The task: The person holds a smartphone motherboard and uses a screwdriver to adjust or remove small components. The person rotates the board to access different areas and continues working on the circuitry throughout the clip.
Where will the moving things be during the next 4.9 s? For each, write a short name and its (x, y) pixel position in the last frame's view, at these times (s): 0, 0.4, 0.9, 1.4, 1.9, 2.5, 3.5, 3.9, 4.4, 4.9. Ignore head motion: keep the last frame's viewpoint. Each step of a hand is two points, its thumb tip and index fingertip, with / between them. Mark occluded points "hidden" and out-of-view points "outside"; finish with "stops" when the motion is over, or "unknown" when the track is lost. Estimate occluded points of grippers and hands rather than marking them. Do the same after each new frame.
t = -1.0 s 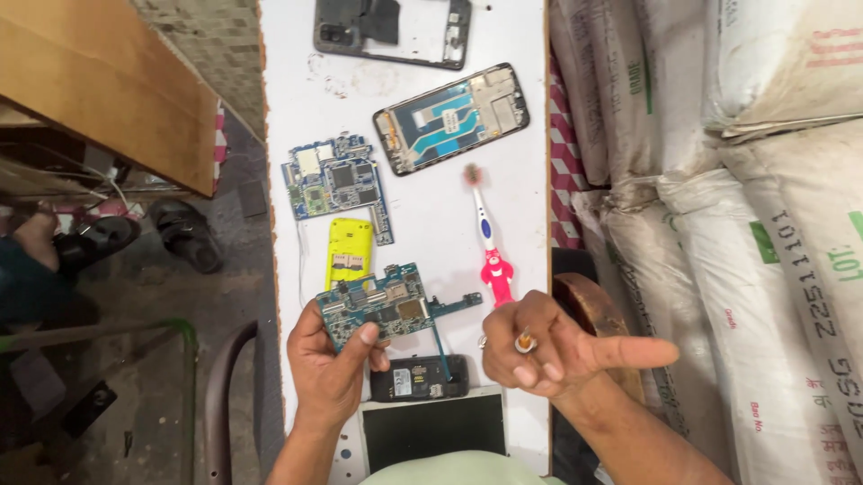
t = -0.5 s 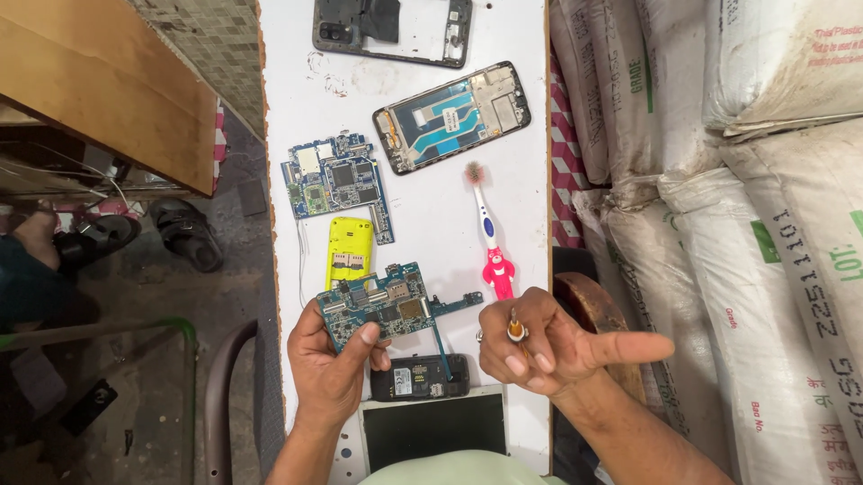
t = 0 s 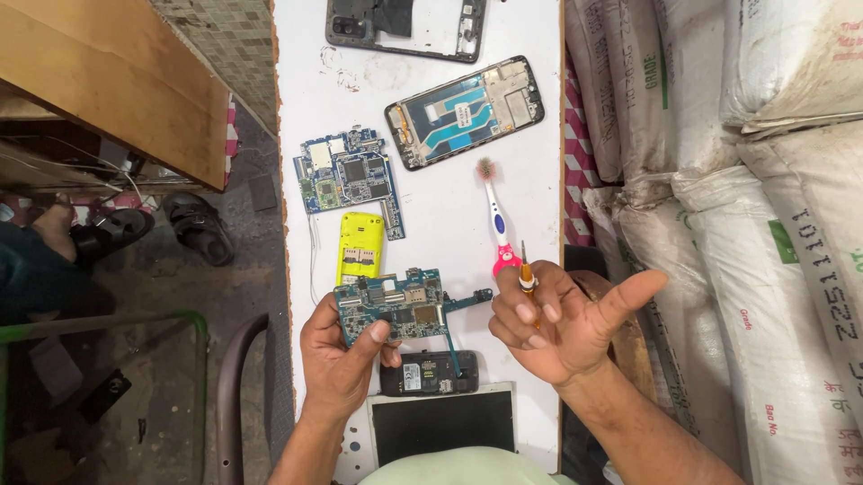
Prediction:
teal smartphone motherboard: (391, 309) (395, 310) (405, 311) (411, 305) (413, 302) (413, 302) (412, 305) (417, 308) (408, 304) (409, 306)
orange precision screwdriver: (527, 283) (514, 275) (465, 268) (470, 265) (469, 260) (468, 261) (467, 264) (455, 273) (463, 266) (466, 265)
left hand: (382, 322)/(376, 308) (384, 326)/(380, 312) (399, 335)/(392, 318) (395, 325)/(379, 282) (412, 338)/(366, 267) (412, 341)/(366, 265) (410, 340)/(366, 268) stops
right hand: (664, 285)/(558, 321) (629, 273)/(537, 310) (455, 323)/(450, 286) (462, 311)/(459, 291) (476, 295)/(457, 278) (474, 302)/(457, 279) (469, 313)/(456, 289) (456, 332)/(446, 304) (468, 310)/(454, 291) (460, 315)/(456, 290)

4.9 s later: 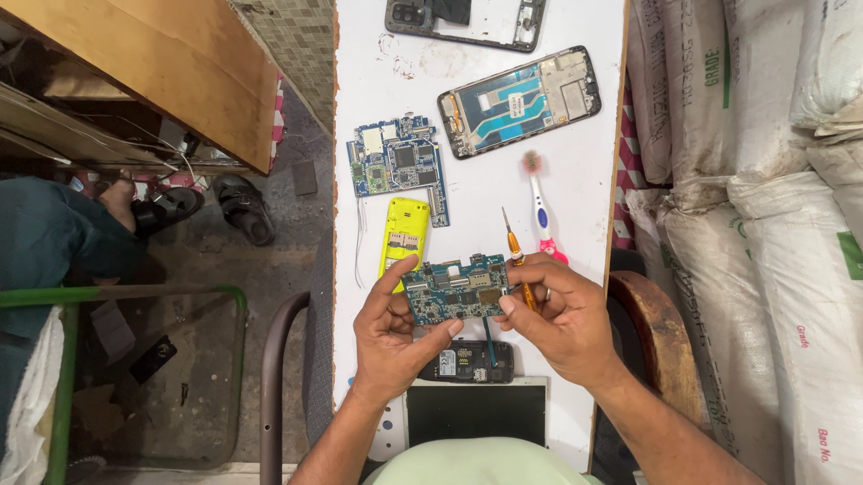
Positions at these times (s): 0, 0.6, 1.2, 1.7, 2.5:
orange precision screwdriver: (516, 255) (514, 257) (509, 263) (508, 260) (500, 266)
left hand: (453, 325)/(417, 256) (425, 302)/(430, 267) (415, 295)/(426, 296) (404, 300)/(427, 308) (397, 298)/(415, 309)
right hand: (508, 304)/(504, 279) (508, 300)/(499, 288) (507, 306)/(500, 286) (519, 294)/(503, 282) (519, 284)/(493, 286)

